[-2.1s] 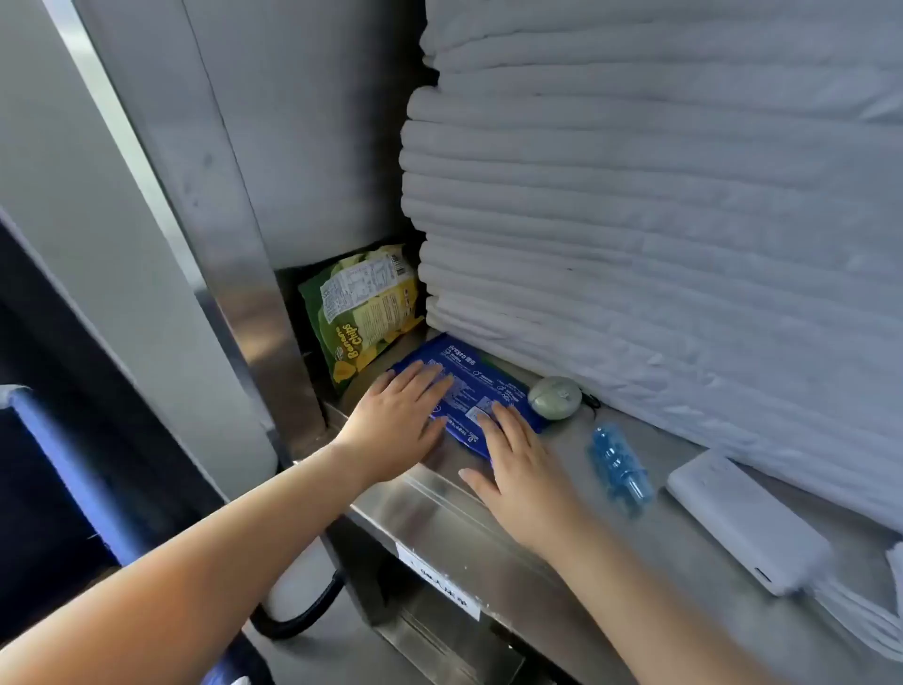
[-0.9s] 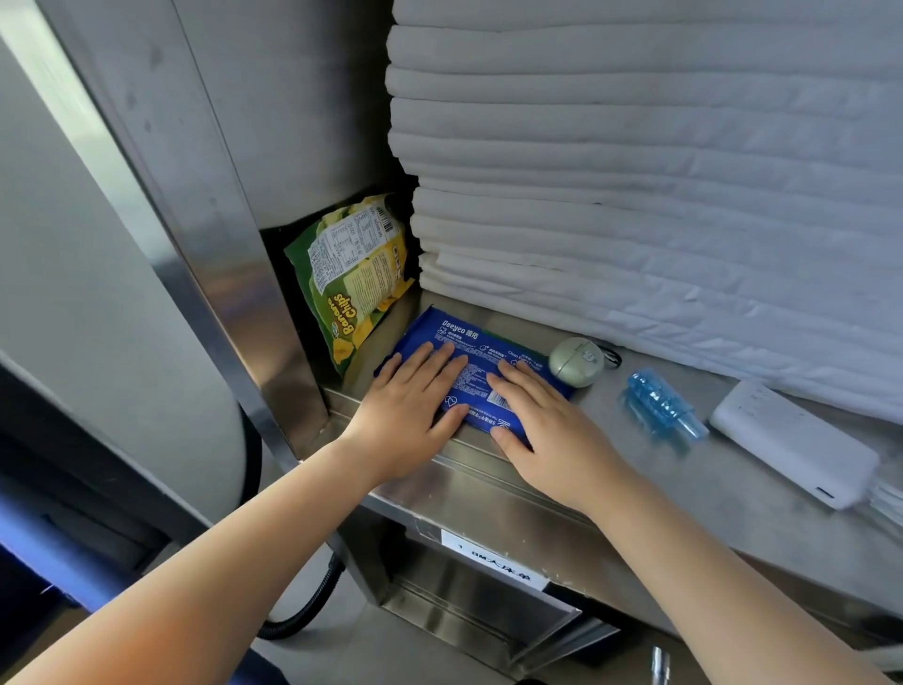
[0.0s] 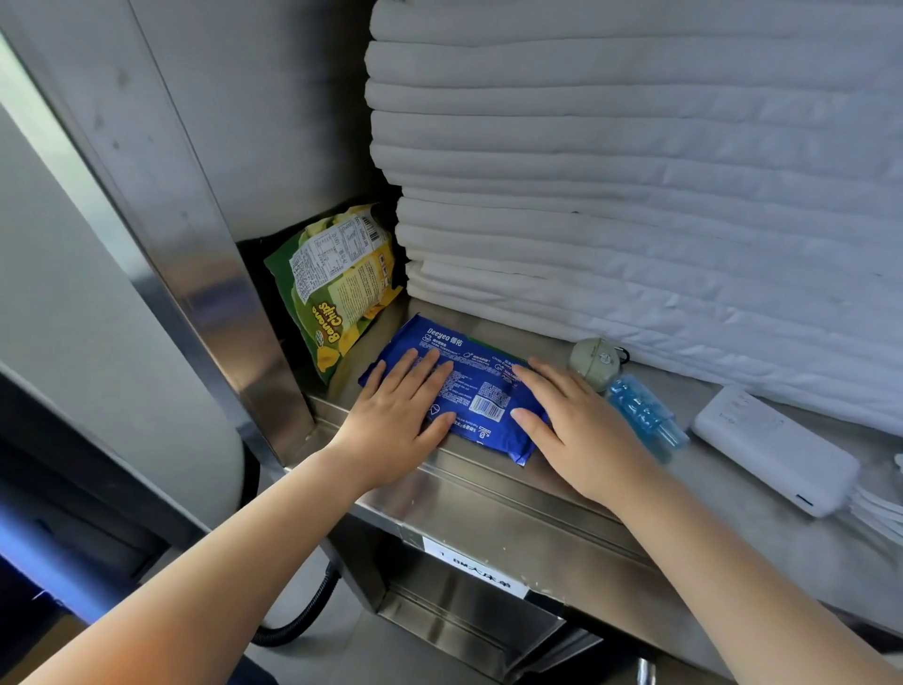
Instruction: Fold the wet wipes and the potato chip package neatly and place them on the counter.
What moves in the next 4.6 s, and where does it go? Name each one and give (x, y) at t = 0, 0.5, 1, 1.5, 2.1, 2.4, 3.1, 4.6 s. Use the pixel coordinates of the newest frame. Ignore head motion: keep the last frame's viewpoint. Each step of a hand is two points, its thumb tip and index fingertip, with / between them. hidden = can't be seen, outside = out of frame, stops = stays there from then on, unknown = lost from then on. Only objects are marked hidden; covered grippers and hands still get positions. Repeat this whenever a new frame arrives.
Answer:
blue wet wipes pack: (460, 386) (463, 387) (459, 403) (460, 396) (478, 365) (483, 351) (554, 296) (457, 317)
left hand: (451, 408)/(447, 353) (484, 419)/(488, 363) (485, 473)/(485, 385) (488, 458)/(514, 441) (522, 404)/(549, 400) (522, 390)/(558, 354) (537, 353)/(565, 313) (426, 385)/(426, 327)
right hand: (515, 408)/(514, 361) (502, 467)/(504, 403) (517, 480)/(516, 464) (533, 451)/(535, 455) (528, 433)/(542, 379) (512, 419)/(560, 335) (476, 398)/(539, 315) (502, 398)/(487, 331)

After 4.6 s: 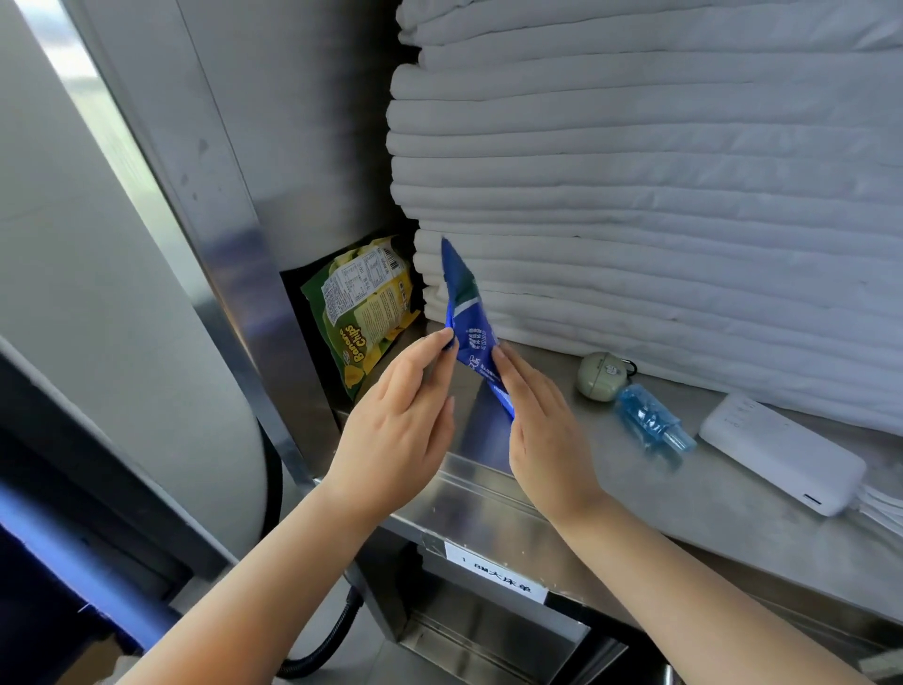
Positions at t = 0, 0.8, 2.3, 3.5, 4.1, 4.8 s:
blue wet wipes pack: (471, 332) (453, 388) (471, 397) (488, 408) stops
left hand: (445, 391)/(444, 340) (449, 418)/(447, 387) (483, 395)/(468, 357) (497, 400)/(462, 367) (507, 420)/(463, 363) (480, 440)/(467, 380)
right hand: (515, 406)/(499, 344) (496, 418)/(486, 386) (519, 400)/(501, 377) (543, 391)/(510, 381) (536, 389)/(509, 374) (515, 396)/(497, 371)

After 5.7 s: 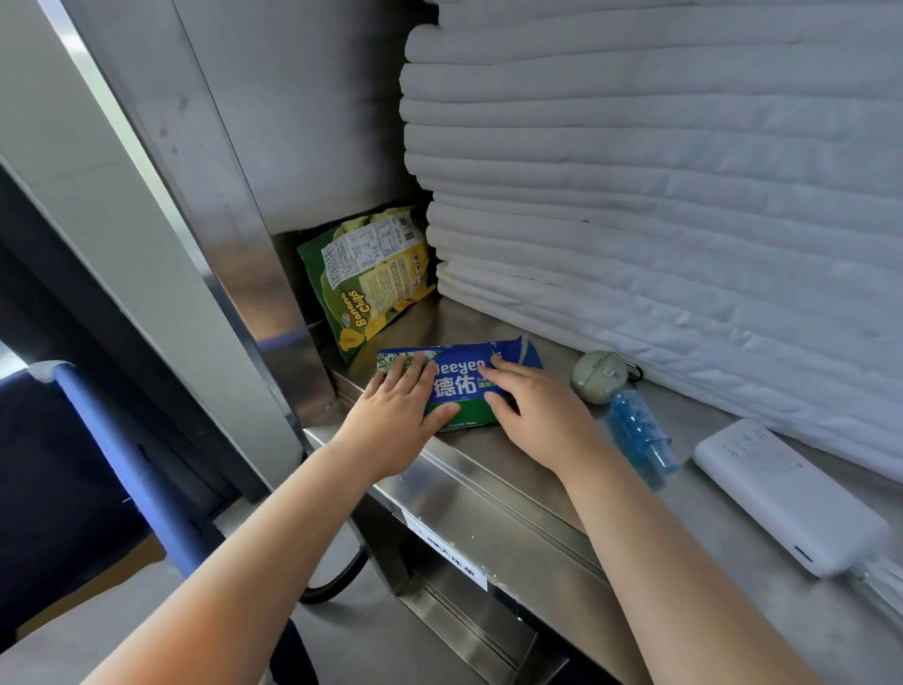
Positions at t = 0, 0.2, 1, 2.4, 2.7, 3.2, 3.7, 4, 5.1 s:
blue wet wipes pack: (460, 381) (463, 382) (458, 376) (462, 344) stops
green and yellow banana chips bag: (368, 274) (368, 274) (368, 274) (370, 265) (374, 268) (396, 267) (482, 292) (497, 290) (432, 344)
left hand: (454, 405)/(433, 354) (450, 392)/(440, 350) (452, 375)/(456, 334) (348, 332)/(388, 291) (330, 316)/(378, 283) (365, 279)/(384, 283) (457, 262)/(488, 246) (481, 240)/(509, 200) (469, 359)/(474, 315)
right hand: (487, 390)/(481, 357) (488, 389)/(485, 363) (477, 394)/(476, 353) (484, 385)/(485, 347) (483, 385)/(485, 347) (482, 385)/(486, 343) (488, 363)/(498, 317) (517, 345)/(535, 309) (522, 366)/(493, 342)

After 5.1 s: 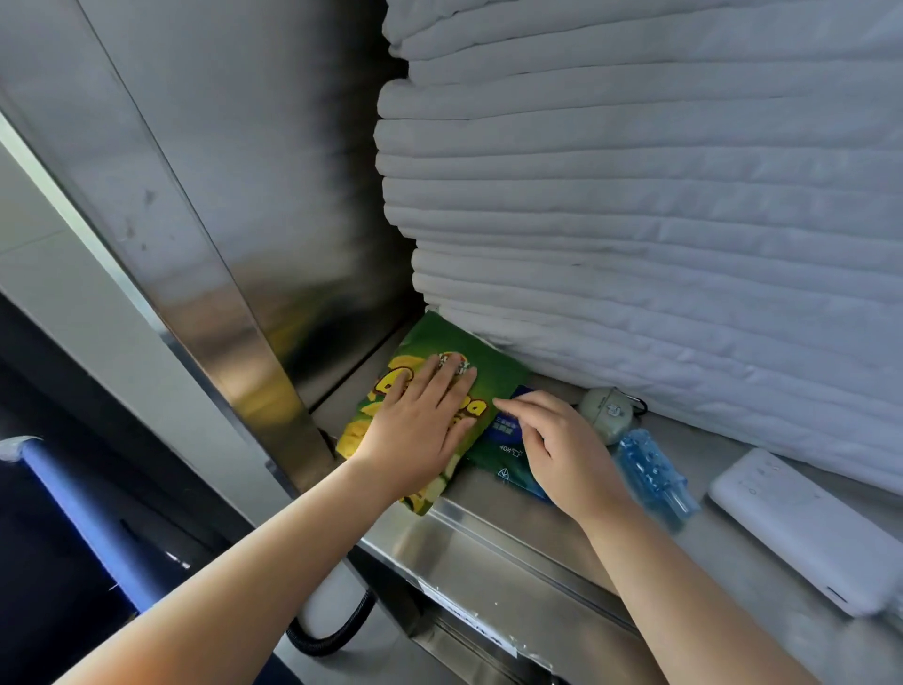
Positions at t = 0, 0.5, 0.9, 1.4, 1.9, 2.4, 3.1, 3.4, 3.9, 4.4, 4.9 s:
blue wet wipes pack: (508, 441) (508, 441) (508, 441) (508, 441) (508, 441) (472, 413) (486, 428) (503, 441) (512, 460) (489, 475) (478, 480)
green and yellow banana chips bag: (430, 400) (427, 429) (430, 437) (420, 422) (410, 401) (391, 388) stops
left hand: (471, 414)/(471, 365) (482, 448)/(474, 386) (485, 487)/(492, 407) (469, 452)/(470, 387) (456, 407)/(453, 361) (433, 397)/(432, 354) (440, 396)/(454, 361) (438, 399)/(453, 365) (452, 410)/(464, 367) (480, 536)/(497, 416) (452, 521)/(477, 451)
right hand: (526, 416)/(494, 394) (515, 421)/(506, 392) (509, 425)/(493, 390) (505, 430)/(496, 390) (503, 433)/(501, 393) (478, 457)/(500, 395) (492, 475)/(514, 409) (516, 498)/(535, 427) (530, 526)/(542, 441) (501, 547)/(500, 435) (486, 532)/(481, 448)

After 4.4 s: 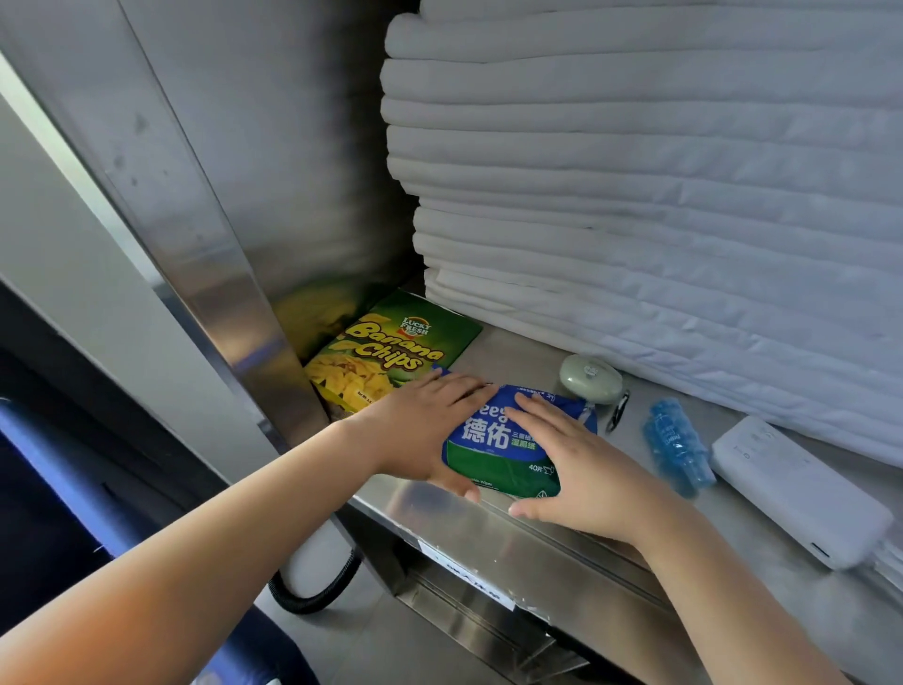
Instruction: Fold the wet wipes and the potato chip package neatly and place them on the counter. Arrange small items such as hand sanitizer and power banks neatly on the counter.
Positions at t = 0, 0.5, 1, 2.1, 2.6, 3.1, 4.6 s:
blue wet wipes pack: (501, 435) (488, 440) (473, 432) (386, 345) (376, 334) (375, 346) (375, 346)
small blue hand sanitizer bottle: (680, 443) (680, 443) (680, 443) (680, 443) (680, 443) (680, 443) (653, 439)
left hand: (481, 496)/(498, 381) (452, 483)/(479, 415) (422, 463)/(460, 416) (416, 383)/(404, 337) (403, 371)/(390, 329) (467, 385)/(465, 333) (558, 420)/(571, 365)
right hand: (503, 507)/(502, 399) (488, 493)/(484, 411) (516, 489)/(480, 423) (436, 385)/(419, 344) (423, 359)/(405, 330) (533, 383)/(536, 345) (672, 465)/(678, 414)

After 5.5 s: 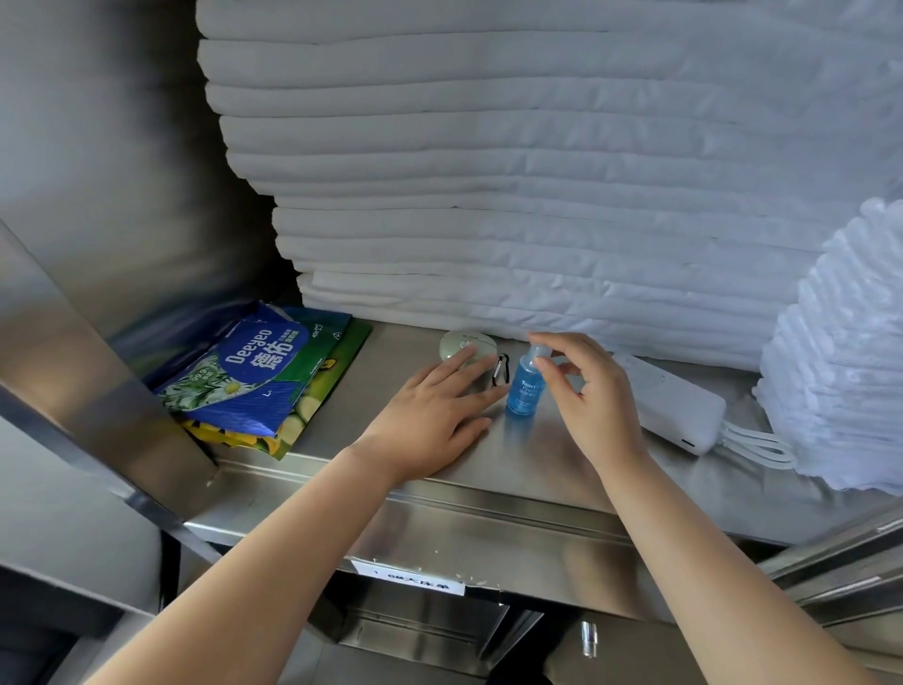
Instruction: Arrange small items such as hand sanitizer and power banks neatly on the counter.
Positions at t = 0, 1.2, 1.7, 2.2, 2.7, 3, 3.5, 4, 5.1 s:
small blue hand sanitizer bottle: (528, 383) (508, 378) (415, 355) (395, 329) (386, 318) (384, 312) (370, 309) (368, 307) (377, 303)
pale green earbud case with clip: (468, 349) (468, 349) (468, 349) (456, 346) (421, 336) (418, 335) (409, 330) stops
left hand: (486, 414)/(508, 380) (506, 402)/(491, 373) (415, 369)/(397, 349) (395, 340)/(375, 327) (386, 342)/(360, 296) (408, 373)/(381, 326) (405, 366)/(379, 326) (405, 362)/(369, 312) (405, 337)/(389, 290)
right hand: (540, 357)/(531, 334) (525, 386)/(522, 365) (488, 405)/(481, 365) (479, 401)/(471, 351) (450, 380)/(437, 343) (447, 382)/(436, 341) (435, 377)/(423, 337) (433, 377)/(421, 334) (430, 368)/(406, 341)

